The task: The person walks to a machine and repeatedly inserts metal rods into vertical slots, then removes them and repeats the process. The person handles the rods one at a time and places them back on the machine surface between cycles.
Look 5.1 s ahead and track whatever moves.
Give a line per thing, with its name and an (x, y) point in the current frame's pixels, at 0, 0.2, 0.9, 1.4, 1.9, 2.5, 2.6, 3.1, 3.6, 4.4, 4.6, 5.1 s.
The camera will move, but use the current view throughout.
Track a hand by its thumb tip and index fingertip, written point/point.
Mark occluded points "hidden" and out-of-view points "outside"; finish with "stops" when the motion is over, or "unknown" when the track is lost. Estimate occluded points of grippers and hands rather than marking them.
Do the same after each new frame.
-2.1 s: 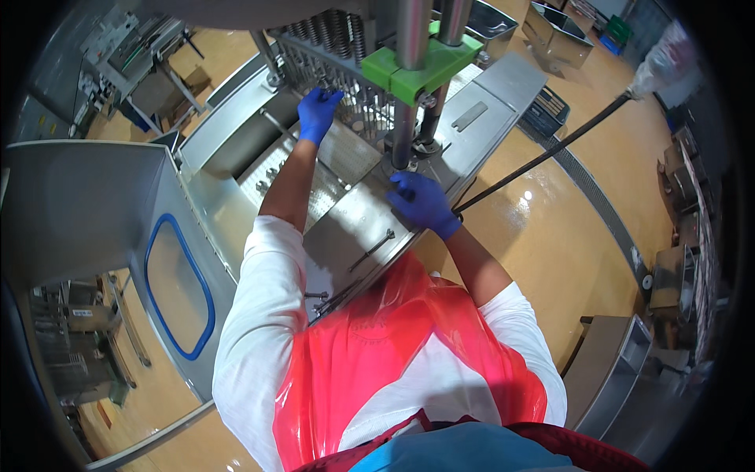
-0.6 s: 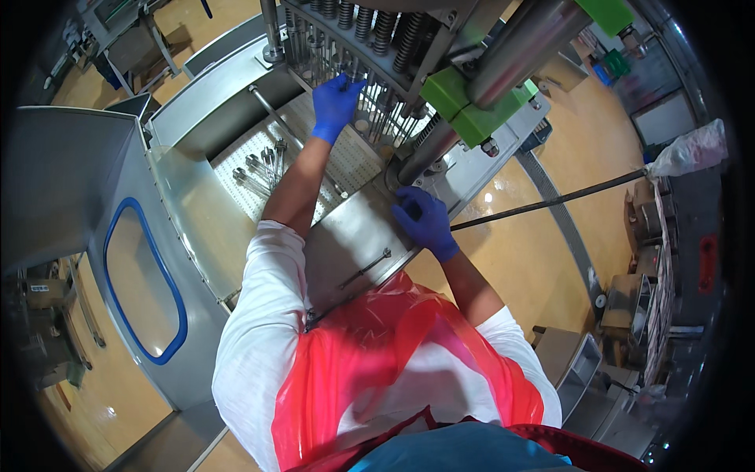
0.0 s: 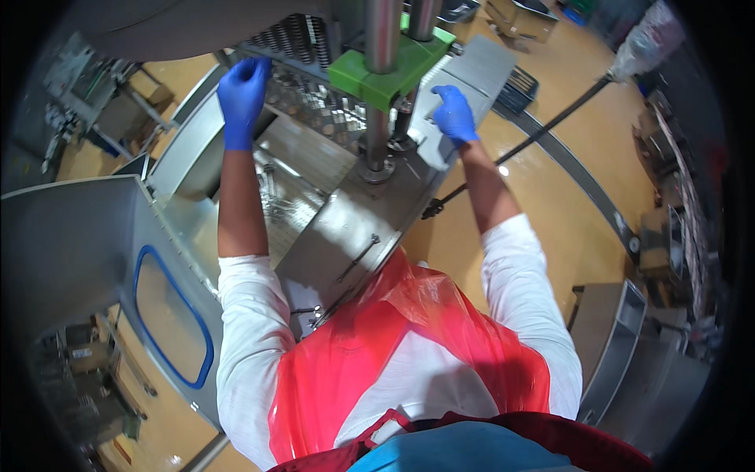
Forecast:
flat forked metal plate tool: (447, 145) (465, 134) (688, 230) (289, 164) (263, 121) (259, 118) (261, 125) (275, 166) (294, 215) (329, 239) (335, 241) (347, 233)
metal multi-needle rod with round head: hidden hidden hidden hidden hidden hidden hidden hidden hidden (244, 208) (242, 214) (257, 155)
small dark metal cylinder: (431, 117) (429, 116) (448, 127) (305, 175) (286, 146) (276, 129) (283, 126) (280, 128) hidden hidden hidden hidden
left hand: (271, 64)/(268, 62) (270, 36)/(267, 29) (268, 34)/(266, 27) (284, 25)/(277, 20) (281, 27)/(277, 25) (280, 32)/(279, 31) (278, 36)/(277, 34) (284, 26)/(284, 23) (256, 118)/(254, 122) (250, 198)/(247, 200) (240, 205)/(239, 192) (241, 136)/(246, 127)
right hand: (437, 104)/(435, 95) (437, 108)/(432, 106) (461, 104)/(458, 101) (297, 149)/(299, 156) (286, 114)/(284, 121) (281, 106)/(282, 113) (283, 105)/(284, 111) (276, 105)/(280, 108) (336, 212)/(336, 201) (380, 218)/(377, 199) stops

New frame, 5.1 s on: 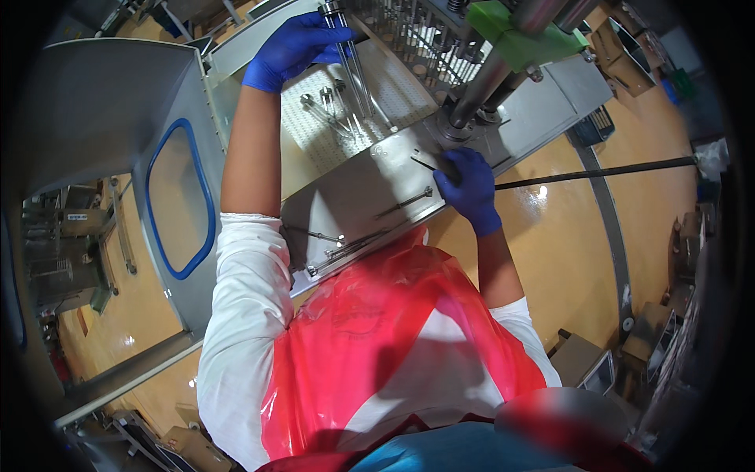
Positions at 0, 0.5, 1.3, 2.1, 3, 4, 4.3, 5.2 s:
flat forked metal plate tool: (440, 164) (442, 164) (438, 162) (434, 160) (433, 159) (414, 159) stops
metal multi-needle rod with round head: (349, 57) (398, 46) (438, 68) (453, 66) (452, 66) (448, 73) (433, 72) (419, 64)
left hand: (341, 31)/(348, 27) (410, 43)/(404, 35) (449, 71)/(430, 51) (458, 69)/(451, 53) (457, 71)/(452, 48) (445, 76)/(448, 62) (439, 79)/(442, 60) (430, 70)/(434, 59)
right hand: (441, 172)/(449, 154) (440, 174)/(449, 155) (441, 173)/(448, 155) (443, 173)/(448, 155) (440, 176)/(449, 156) (424, 111)/(441, 91) (421, 102)/(436, 85) (427, 105)/(436, 86)

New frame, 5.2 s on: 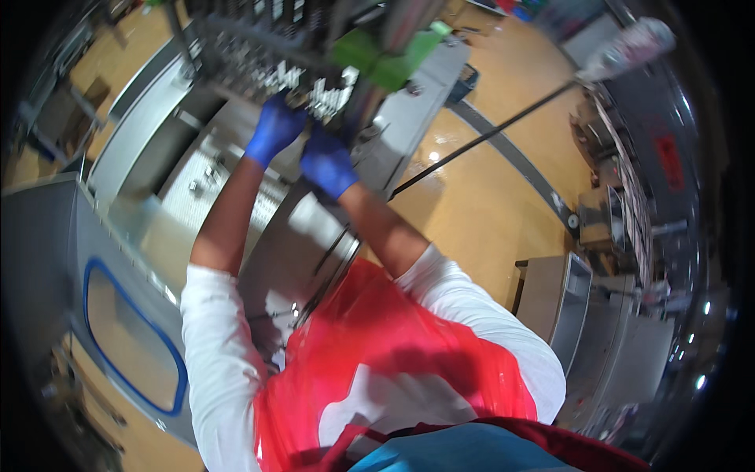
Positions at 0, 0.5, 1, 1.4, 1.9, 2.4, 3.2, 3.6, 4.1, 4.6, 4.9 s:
flat forked metal plate tool: (331, 207) (331, 207) (331, 207) (331, 207) (331, 207) (336, 195) (359, 163) (326, 119) (325, 110) (321, 122) (336, 116)
metal multi-needle rod with round head: (297, 109) (329, 98) (329, 96) (329, 97) (335, 103) (327, 105) (333, 114) (342, 101) (333, 105) stops
left hand: (310, 111)/(310, 98) (322, 105)/(324, 90) (330, 106)/(324, 89) (323, 107)/(321, 90) (327, 111)/(330, 95) (323, 108)/(324, 100) (340, 111)/(332, 111) (344, 111)/(339, 104) (339, 110)/(332, 107) stops
right hand: (316, 145)/(318, 123) (343, 147)/(340, 125) (334, 143)/(329, 114) (324, 150)/(328, 118) (322, 156)/(328, 135) (356, 190)/(355, 171) (375, 182)/(373, 171) (362, 126)/(366, 119) (360, 129)/(368, 127) (355, 138)/(363, 138) (361, 136)/(367, 136)

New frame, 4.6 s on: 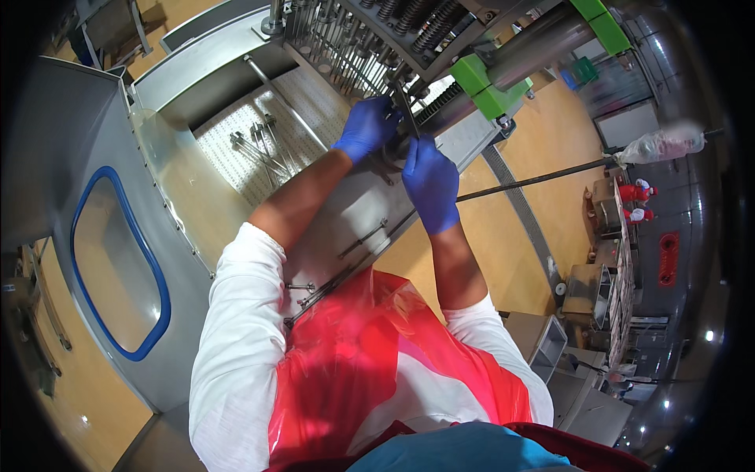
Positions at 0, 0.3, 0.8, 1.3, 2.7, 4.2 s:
flat forked metal plate tool: (408, 116) (420, 115) (411, 110) (412, 117) (380, 189) (381, 184)
right hand: (416, 141)/(421, 144) (421, 141)/(426, 143) (414, 139)/(421, 139) (413, 144)/(420, 144) (401, 204)/(400, 190) (389, 196)/(397, 177)

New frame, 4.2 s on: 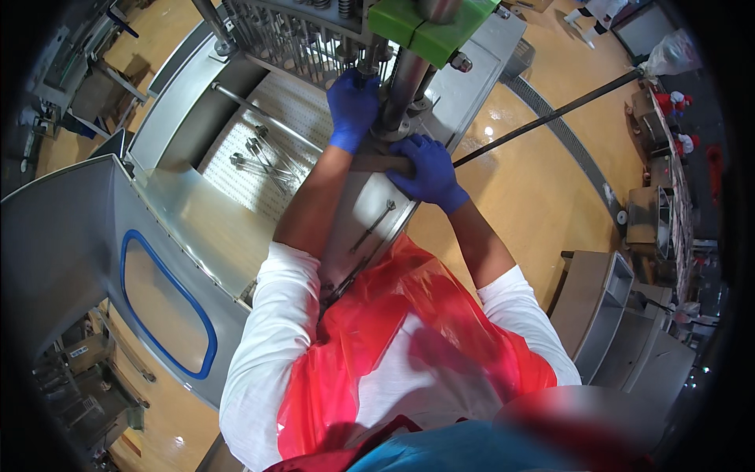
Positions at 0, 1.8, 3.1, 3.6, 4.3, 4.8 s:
flat forked metal plate tool: (382, 163) (370, 95) (387, 145) stops
metal multi-needle rod with round head: (366, 76) (353, 81) (358, 76) (354, 79) (350, 79) (348, 83)
left hand: (377, 78)/(367, 78) (364, 89)/(363, 74) (369, 81)/(355, 81) (364, 83)/(349, 88) stops
right hand: (394, 172)/(397, 150) (355, 127)/(354, 122) (402, 171)/(404, 156) (400, 170)/(403, 156) stops

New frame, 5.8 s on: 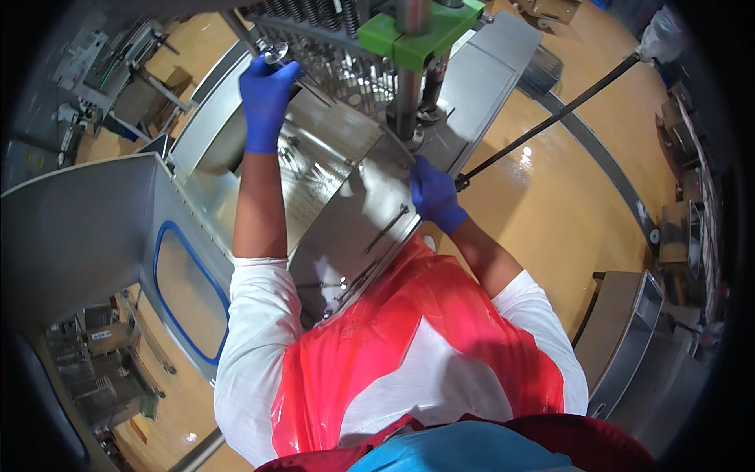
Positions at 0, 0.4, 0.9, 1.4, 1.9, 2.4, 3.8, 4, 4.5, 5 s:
flat forked metal plate tool: (398, 146) (392, 170) (394, 177) (394, 177) (394, 177) (394, 177) (394, 177) (394, 177) (398, 179) (387, 75)
metal multi-needle rod with round head: (295, 74) (317, 100) (351, 86) (363, 98) (370, 92) (368, 87) (380, 102) (378, 98) (373, 87) (373, 87)
left hand: (293, 64)/(290, 60) (300, 82)/(305, 74) (343, 83)/(340, 68) (354, 78)/(347, 71) (370, 93)/(367, 82) (379, 99)/(375, 90) (386, 108)/(384, 102) (385, 105)/(378, 96) (384, 93)/(369, 96) (384, 95)/(375, 95)
right hand: (412, 173)/(415, 161) (416, 176)/(412, 157) (367, 107)/(369, 104) (361, 82)/(362, 76) (362, 84)/(372, 74) (361, 79)/(352, 67) (369, 88)/(371, 87) (371, 101)/(371, 93) (429, 182)/(422, 166) (407, 121)/(408, 109)

